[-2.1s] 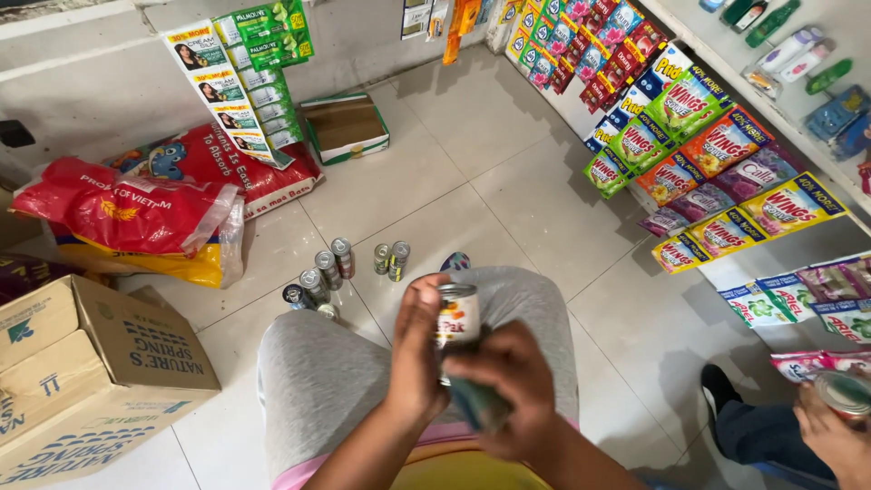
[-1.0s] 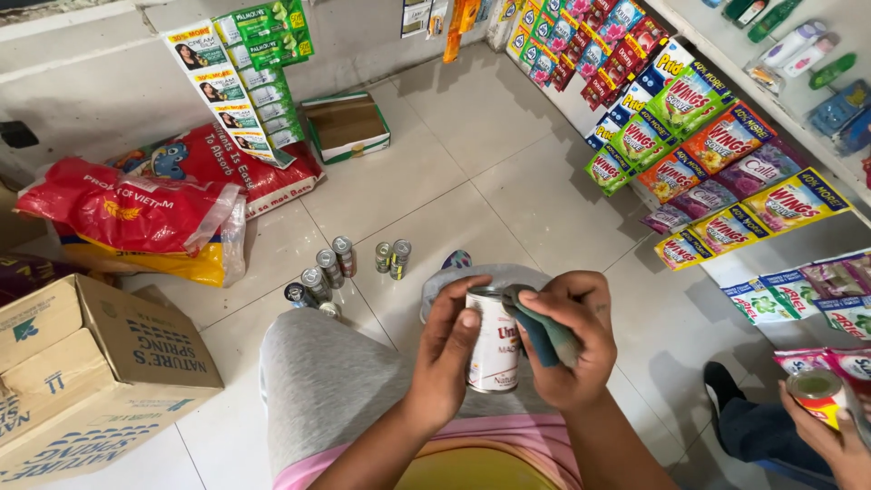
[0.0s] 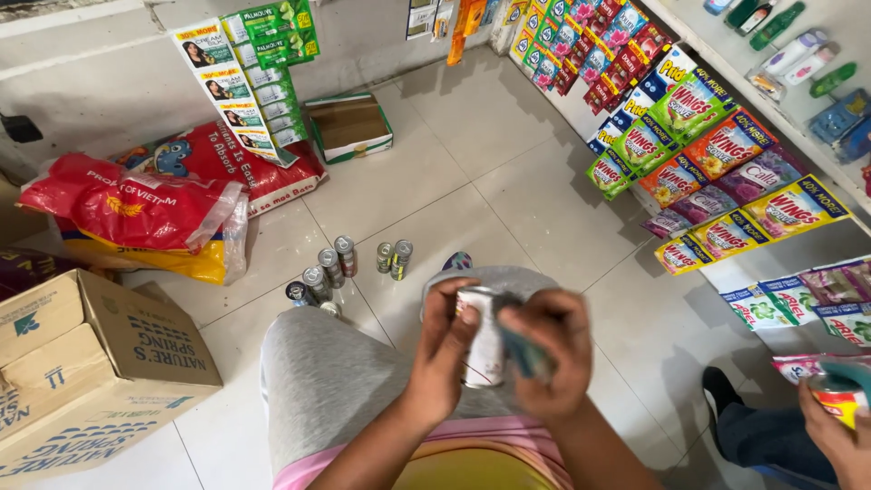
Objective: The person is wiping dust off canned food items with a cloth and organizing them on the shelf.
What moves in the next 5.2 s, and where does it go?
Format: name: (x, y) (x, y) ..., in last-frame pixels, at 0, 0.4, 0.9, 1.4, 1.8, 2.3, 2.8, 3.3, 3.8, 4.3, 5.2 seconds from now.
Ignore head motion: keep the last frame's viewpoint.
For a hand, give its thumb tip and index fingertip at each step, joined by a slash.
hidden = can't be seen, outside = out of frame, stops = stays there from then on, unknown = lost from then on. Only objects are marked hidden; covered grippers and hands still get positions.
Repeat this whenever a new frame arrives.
white Uni-Pak mackerel can: (482, 338) (463, 314) (476, 309) (462, 314) (459, 310) (490, 337) (482, 315) (477, 313) (482, 318) (475, 305) (471, 321)
blue-green cloth: (521, 340) (482, 392) (490, 364) (483, 371) (473, 379) (532, 313) (497, 375) (492, 364) (517, 321) (487, 378) (497, 375)
left hand: (472, 314)/(479, 287) (425, 291)/(466, 275) (447, 292)/(473, 281) (431, 292)/(458, 288) (419, 291)/(458, 273) (478, 309)/(485, 291) (447, 291)/(466, 270) (451, 294)/(461, 270) (470, 296)/(480, 265) (440, 287)/(456, 256) (441, 293)/(460, 276)
right hand: (515, 338)/(519, 306) (461, 389)/(457, 371) (485, 373)/(474, 346) (485, 364)/(474, 337) (461, 386)/(464, 359) (517, 313)/(528, 283) (479, 382)/(478, 350) (500, 357)/(492, 325) (512, 332)/(508, 298) (481, 382)/(472, 353) (493, 364)/(491, 337)

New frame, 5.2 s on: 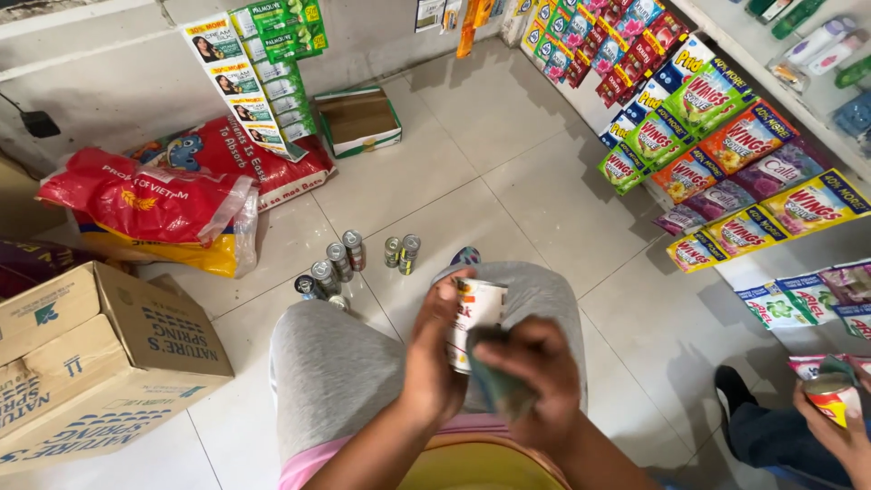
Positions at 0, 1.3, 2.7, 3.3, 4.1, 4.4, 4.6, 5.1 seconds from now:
white Uni-Pak mackerel can: (476, 320) (462, 310) (489, 339) (494, 316) (481, 313) (501, 335) (499, 342) (472, 307)
blue-green cloth: (501, 376) (483, 385) (524, 333) (510, 355) (491, 376) (540, 325) (543, 319) (482, 380)
left hand: (447, 291)/(467, 274) (424, 287)/(452, 257) (476, 303)/(485, 292) (458, 291)/(489, 271) (442, 288)/(480, 269) (483, 300)/(509, 281) (487, 306)/(512, 290) (433, 276)/(478, 263)
right hand: (498, 364)/(496, 337) (469, 394)/(466, 359) (522, 346)/(528, 304) (515, 379)/(494, 334) (481, 391)/(473, 359) (534, 333)/(532, 296) (542, 323)/(542, 285) (469, 402)/(466, 364)

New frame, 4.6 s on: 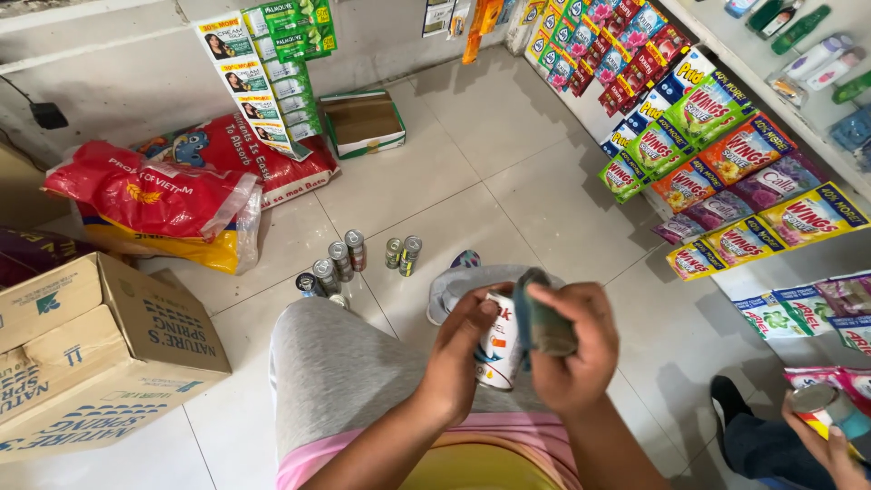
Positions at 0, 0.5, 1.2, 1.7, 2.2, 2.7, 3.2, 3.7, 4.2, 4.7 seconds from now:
white Uni-Pak mackerel can: (499, 342) (473, 307) (488, 338) (489, 315) (491, 337) (489, 313) (496, 342) (479, 315) (493, 344) (492, 312)
blue-green cloth: (544, 318) (483, 377) (515, 356) (503, 361) (528, 343) (500, 367) (527, 347) (496, 370) (520, 340) (502, 363)
left hand: (489, 305)/(513, 290) (436, 275)/(480, 263) (476, 297)/(486, 288) (446, 288)/(480, 272) (483, 301)/(487, 283) (454, 287)/(486, 269) (472, 305)/(505, 281) (433, 286)/(478, 269) (470, 296)/(495, 298) (452, 282)/(473, 280)
right hand: (544, 322)/(544, 284) (470, 399)/(468, 361) (519, 365)/(512, 327) (498, 367)/(493, 341) (522, 353)/(528, 321) (492, 377)/(488, 347) (524, 356)/(528, 323) (486, 377)/(477, 349) (519, 350)/(515, 316) (484, 373)/(483, 345)

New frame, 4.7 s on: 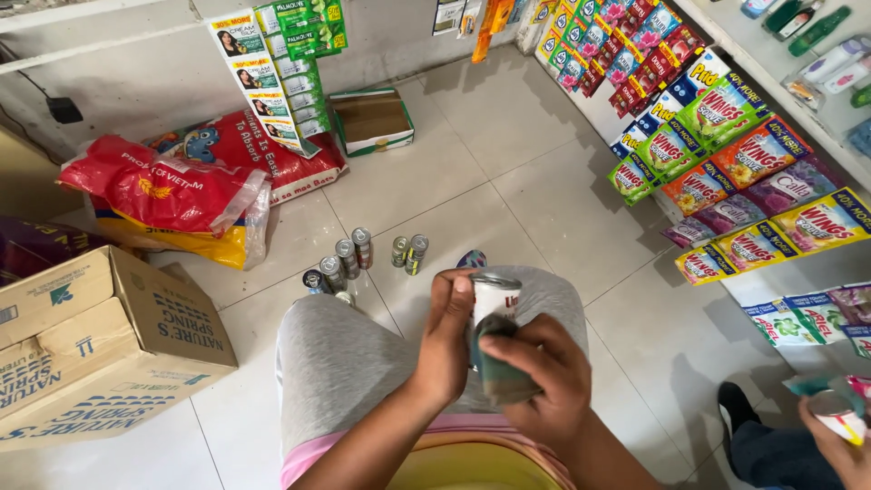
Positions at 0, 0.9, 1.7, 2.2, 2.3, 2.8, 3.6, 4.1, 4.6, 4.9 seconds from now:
white Uni-Pak mackerel can: (494, 310) (491, 327) (481, 315) (495, 330) (501, 337) (477, 313) (481, 325) (504, 339) (479, 321) (490, 313)
blue-green cloth: (504, 362) (509, 380) (488, 398) (522, 340) (536, 319) (483, 383) (493, 389) (540, 333) (489, 399) (504, 371)
left hand: (455, 280)/(476, 278) (459, 289)/(506, 279) (458, 286)/(482, 266) (474, 289)/(503, 274) (485, 298)/(504, 280) (438, 282)/(468, 264) (437, 285)/(466, 281) (481, 303)/(507, 284) (437, 282)/(472, 272) (447, 284)/(491, 273)
right hand: (486, 371)/(486, 343) (493, 396)/(495, 362) (472, 413)/(471, 371) (519, 348)/(509, 315) (528, 335)/(522, 296) (468, 393)/(464, 361) (489, 402)/(479, 365) (530, 348)/(526, 311) (473, 411)/(474, 375) (492, 377)/(491, 350)

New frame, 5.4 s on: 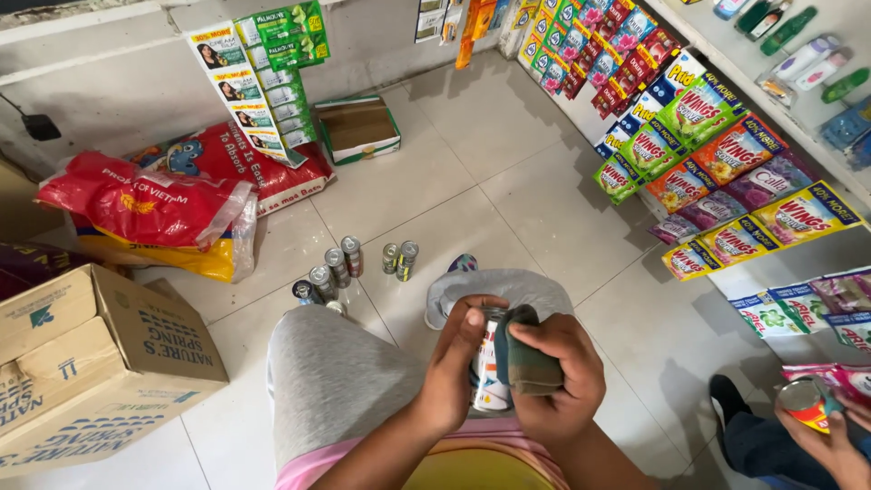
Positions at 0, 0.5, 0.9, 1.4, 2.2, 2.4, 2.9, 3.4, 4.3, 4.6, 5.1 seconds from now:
white Uni-Pak mackerel can: (491, 361) (483, 319) (502, 348) (482, 331) (481, 347) (481, 361) (474, 343) (491, 335) (474, 353) (475, 341) (468, 340)
blue-green cloth: (527, 354) (490, 382) (542, 321) (583, 325) (533, 361) (519, 366) (523, 365) (497, 397) (512, 363) (489, 408) (484, 413)
left hand: (470, 311)/(502, 306) (443, 289)/(485, 277) (501, 325)/(506, 288) (503, 365)/(477, 286) (498, 351)/(483, 305) (507, 370)/(495, 317) (487, 349)/(478, 307) (481, 346)/(494, 313) (486, 370)/(490, 321) (475, 347)/(474, 311) (465, 341)/(467, 307)
right hand: (514, 362)/(523, 329) (475, 394)/(472, 363) (537, 330)/(541, 294) (587, 323)/(602, 291) (500, 363)/(520, 332) (503, 345)/(517, 326) (515, 359)/(521, 338) (469, 384)/(482, 360) (496, 354)/(509, 333) (461, 404)/(478, 376) (459, 403)/(471, 382)

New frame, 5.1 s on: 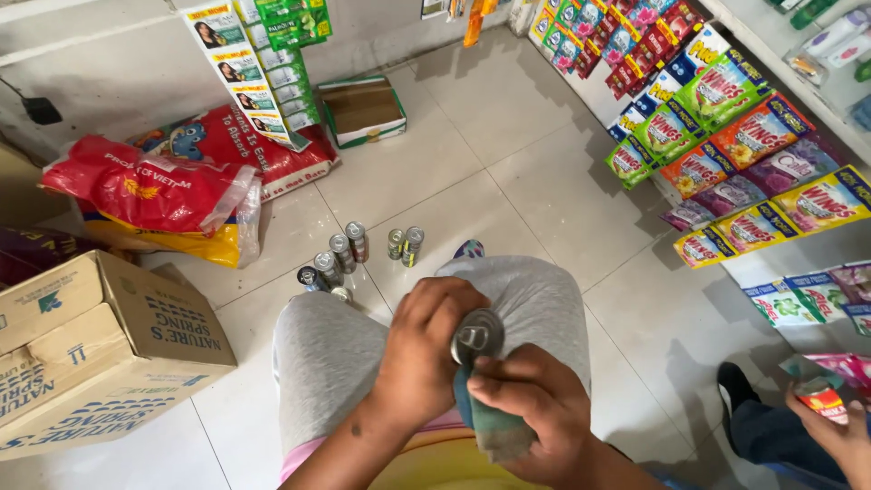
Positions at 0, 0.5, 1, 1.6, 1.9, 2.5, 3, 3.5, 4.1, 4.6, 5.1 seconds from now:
white Uni-Pak mackerel can: (476, 338) (461, 328) (463, 329) (422, 298) (437, 311) (396, 302) (395, 312) (399, 241) (554, 37) outside outside
blue-green cloth: (491, 415) (481, 404) (530, 354) (487, 351) (507, 351) (470, 363) (460, 373) (507, 225) (632, 46) (750, 54) outside
left hand: (474, 339)/(475, 304) (477, 330)/(463, 295) (494, 351)/(476, 301) (464, 301)/(432, 262) (460, 305)/(447, 281) (400, 280)/(408, 266) (391, 288)/(406, 277) (353, 215)/(392, 211) (563, 40)/(540, 13) outside outside
right hand: (467, 403)/(478, 384) (467, 411)/(479, 371) (518, 352)/(515, 321) (477, 347)/(483, 320) (491, 336)/(496, 310) (465, 360)/(473, 328) (450, 364)/(456, 347) (495, 214)/(506, 207) (629, 57)/(612, 40) (727, 48)/(705, 44) outside

